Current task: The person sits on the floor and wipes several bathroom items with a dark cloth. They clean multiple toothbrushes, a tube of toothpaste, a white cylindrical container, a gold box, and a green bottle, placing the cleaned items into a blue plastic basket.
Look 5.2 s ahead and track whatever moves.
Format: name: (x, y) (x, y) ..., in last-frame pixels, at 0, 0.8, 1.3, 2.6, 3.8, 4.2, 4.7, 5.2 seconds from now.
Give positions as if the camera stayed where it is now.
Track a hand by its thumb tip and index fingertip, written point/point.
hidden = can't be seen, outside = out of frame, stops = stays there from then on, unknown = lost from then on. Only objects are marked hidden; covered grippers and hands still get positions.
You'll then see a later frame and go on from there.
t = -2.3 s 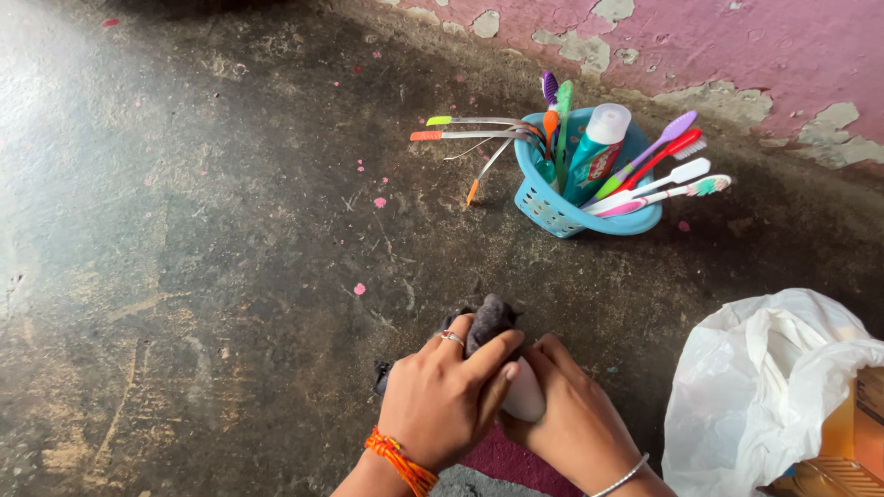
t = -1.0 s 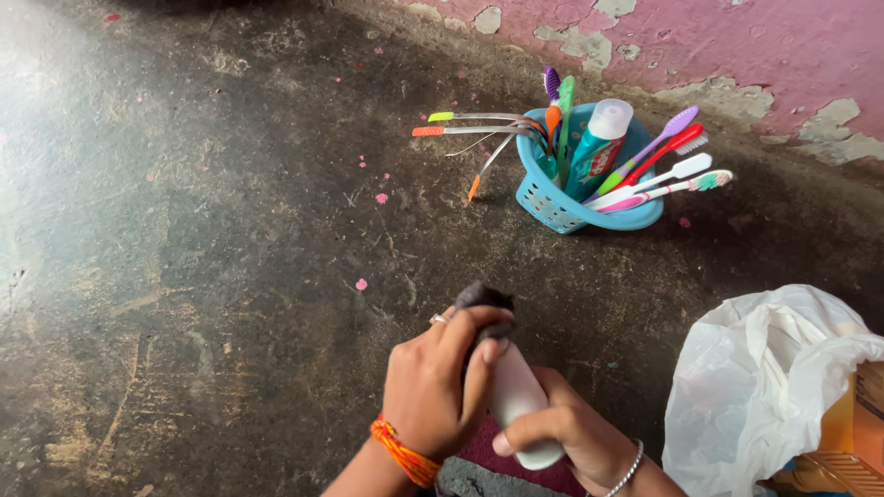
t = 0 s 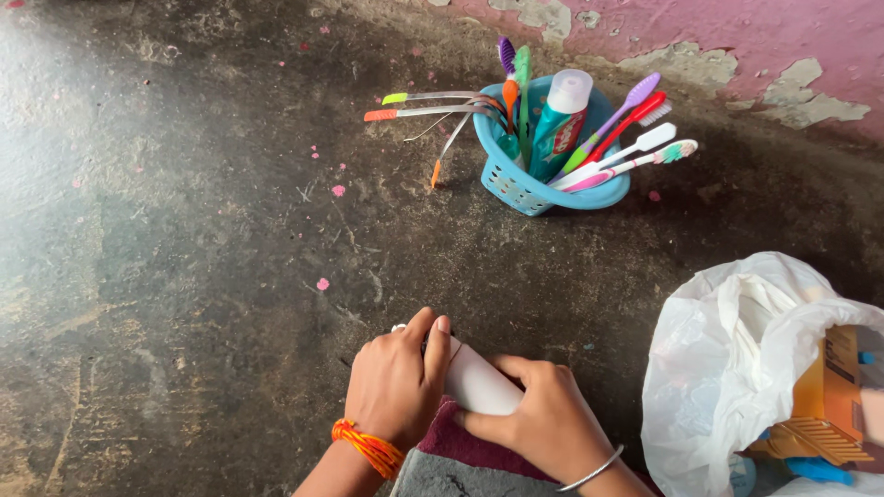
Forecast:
dark cloth: hidden (451, 395) (461, 412) (412, 345) (372, 347) (385, 344) (389, 345) (394, 347)
white cylindrical container: (467, 376) (479, 367) (467, 335) (487, 375) (580, 208) (587, 165) (567, 156) (563, 158)
left hand: (445, 322)/(432, 340) (432, 307)/(466, 328) (462, 334)/(463, 335) (446, 380)/(464, 338) (387, 327)/(385, 326) (401, 331)/(399, 327) stops
right hand: (469, 415)/(484, 389) (507, 347)/(476, 366) (483, 379)/(499, 327) (484, 396)/(492, 362) (606, 251)/(644, 211) (605, 172)/(630, 130) (596, 142)/(606, 104) (580, 161)/(591, 124)

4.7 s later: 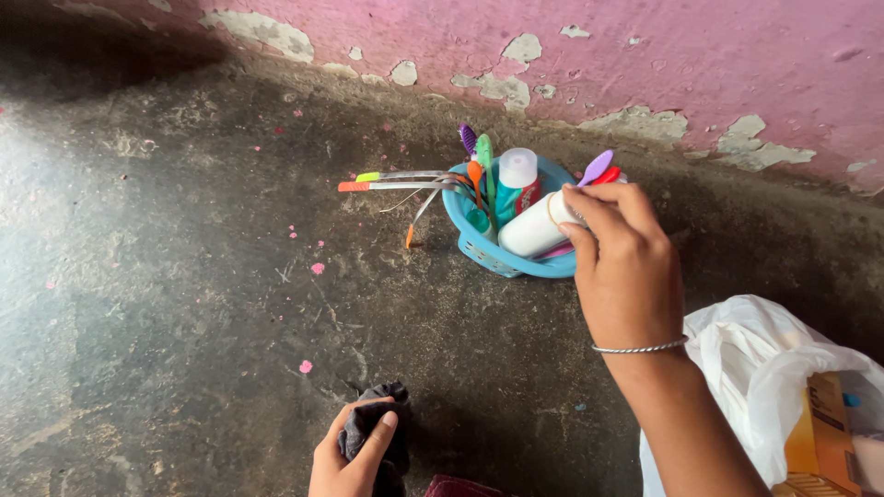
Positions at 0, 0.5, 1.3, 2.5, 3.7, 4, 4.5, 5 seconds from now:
dark cloth: (378, 431) (383, 433) (378, 452) (390, 454) (403, 469) (401, 479) (372, 471) (454, 455)
white cylindrical container: (539, 226) (537, 230) (559, 252) stops
gold and orange box: (820, 431) (820, 431) (820, 431) (820, 431) (677, 364) (681, 390) (532, 477) (453, 431)
white plastic bag: (773, 398) (773, 398) (811, 444) (750, 423) (688, 428) stops
left hand: (390, 418)/(387, 406) (396, 416)/(394, 406) (391, 426)/(391, 414) (401, 426)/(401, 417) (411, 437)/(412, 427) (410, 436)/(412, 431) (353, 418)/(368, 404) outside/(514, 454)
right hand: (563, 225)/(567, 191) (549, 243)/(556, 209) (660, 366)/(709, 328) (584, 365)/(566, 345) (652, 410)/(696, 358) (653, 406)/(705, 342) (555, 491)/(554, 429) outside/(485, 449)

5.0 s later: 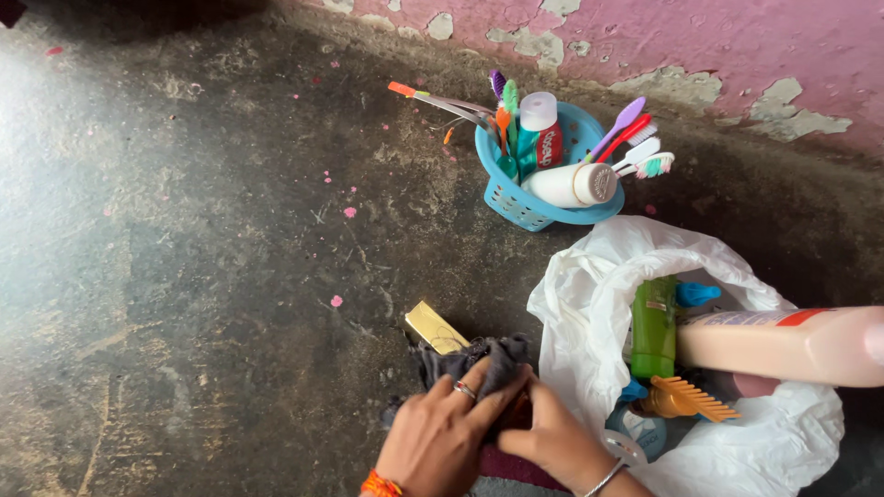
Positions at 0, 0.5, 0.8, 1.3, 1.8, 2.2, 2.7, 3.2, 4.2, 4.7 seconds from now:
dark cloth: (463, 370) (456, 359) (416, 326) (447, 358) (431, 364) (401, 352) (377, 319) (500, 386) (388, 358) (399, 365)
gold and orange box: (463, 352) (468, 356) (477, 369) (464, 359) (468, 369) (473, 381) (469, 375) (453, 361) (465, 383) (478, 378)
left hand: (475, 428)/(518, 372) (476, 409)/(505, 367) (415, 369)/(464, 306) (467, 407)/(503, 357) (449, 410)/(469, 378) (408, 387)/(450, 325) (369, 377)/(385, 310) (489, 416)/(526, 364) (393, 389)/(416, 322) (420, 390)/(426, 334)
right hand: (496, 431)/(491, 378) (495, 411)/(506, 353) (487, 419)/(487, 374) (489, 422)/(492, 365) (499, 411)/(522, 330) (491, 421)/(513, 343) (503, 411)/(506, 375) (520, 404)/(525, 379) (502, 416)/(504, 372) (494, 406)/(507, 336)

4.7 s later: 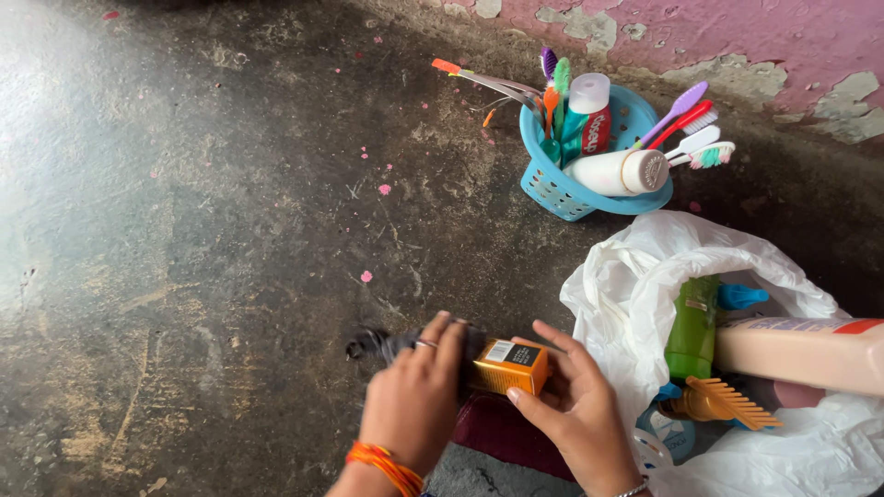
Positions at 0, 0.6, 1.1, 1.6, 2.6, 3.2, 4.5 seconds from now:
dark cloth: (421, 345) (420, 342) (410, 359) (426, 365) (449, 351) (491, 359) (465, 318)
gold and orange box: (500, 364) (481, 366) (487, 355) (515, 329) (519, 371) (516, 375) (539, 341)
left hand: (441, 372)/(450, 316) (391, 373)/(415, 304) (414, 366)/(415, 304) (403, 382)/(412, 341) (432, 380)/(444, 331) (486, 399)/(496, 315) (467, 377)/(491, 312)
right hand: (516, 394)/(533, 324) (514, 408)/(518, 347) (529, 403)/(536, 343) (553, 379)/(565, 318) (542, 400)/(534, 356) (507, 395)/(522, 333) (519, 372)/(540, 330)

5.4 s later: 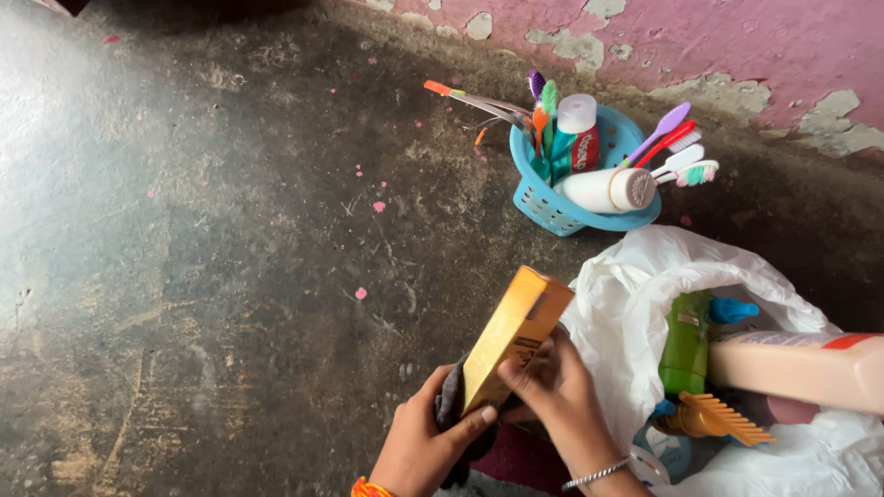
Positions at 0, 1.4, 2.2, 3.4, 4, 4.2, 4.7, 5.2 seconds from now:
dark cloth: (453, 407) (456, 345) (410, 335) (493, 405) (442, 394) (459, 412) (439, 388) (414, 374)
gold and orange box: (514, 341) (492, 384) (489, 417) (512, 336) (520, 328) (523, 333) (507, 335) (457, 316)
left hand: (492, 415)/(472, 370) (499, 442)/(471, 350) (434, 360)/(441, 342) (488, 372)/(485, 350) (414, 344)/(444, 324) (428, 359)/(451, 347) (468, 388)/(453, 356) (455, 380)/(414, 347)
right hand: (506, 366)/(522, 334) (546, 352)/(488, 364) (514, 445)/(498, 395) (538, 363)/(534, 332) (497, 373)/(519, 335) (494, 372)/(518, 338) (501, 374)/(509, 341) (473, 396)/(483, 345)

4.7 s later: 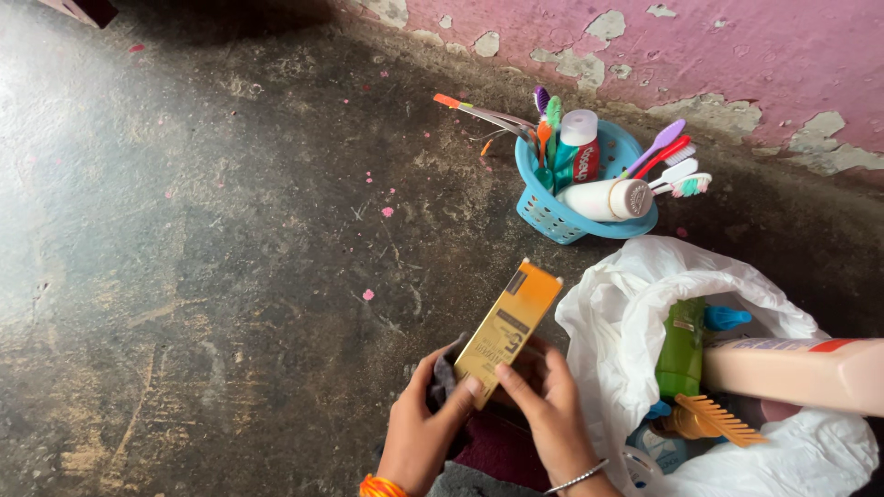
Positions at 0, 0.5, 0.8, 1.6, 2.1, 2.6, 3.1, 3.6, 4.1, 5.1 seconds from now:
dark cloth: (442, 380) (419, 366) (388, 340) (453, 350) (442, 364) (421, 360) (401, 359) (475, 351) (441, 316) (432, 321)
gold and orange box: (508, 331) (460, 311) (418, 284) (426, 284) (421, 281) (399, 254) stops
green tube: (681, 348) (681, 348) (681, 348) (671, 333) (673, 333) (686, 326) (718, 308) (466, 356) (487, 357) (478, 361)
left hand: (471, 379)/(455, 350) (458, 372)/(418, 340) (422, 341)/(371, 309) (456, 365)/(451, 340) (430, 350)/(412, 320) (407, 334)/(380, 302) (377, 343)/(382, 330) (493, 402)/(494, 351) (447, 359)/(459, 307) (425, 362)/(432, 315)
right hand: (502, 367)/(510, 337) (475, 388)/(485, 340) (473, 390)/(469, 348) (658, 367)/(692, 351) (657, 373)/(702, 359) (670, 346)/(723, 329) (749, 345)/(780, 290) (518, 399)/(524, 348) (508, 401)/(539, 341) (499, 403)/(524, 357)

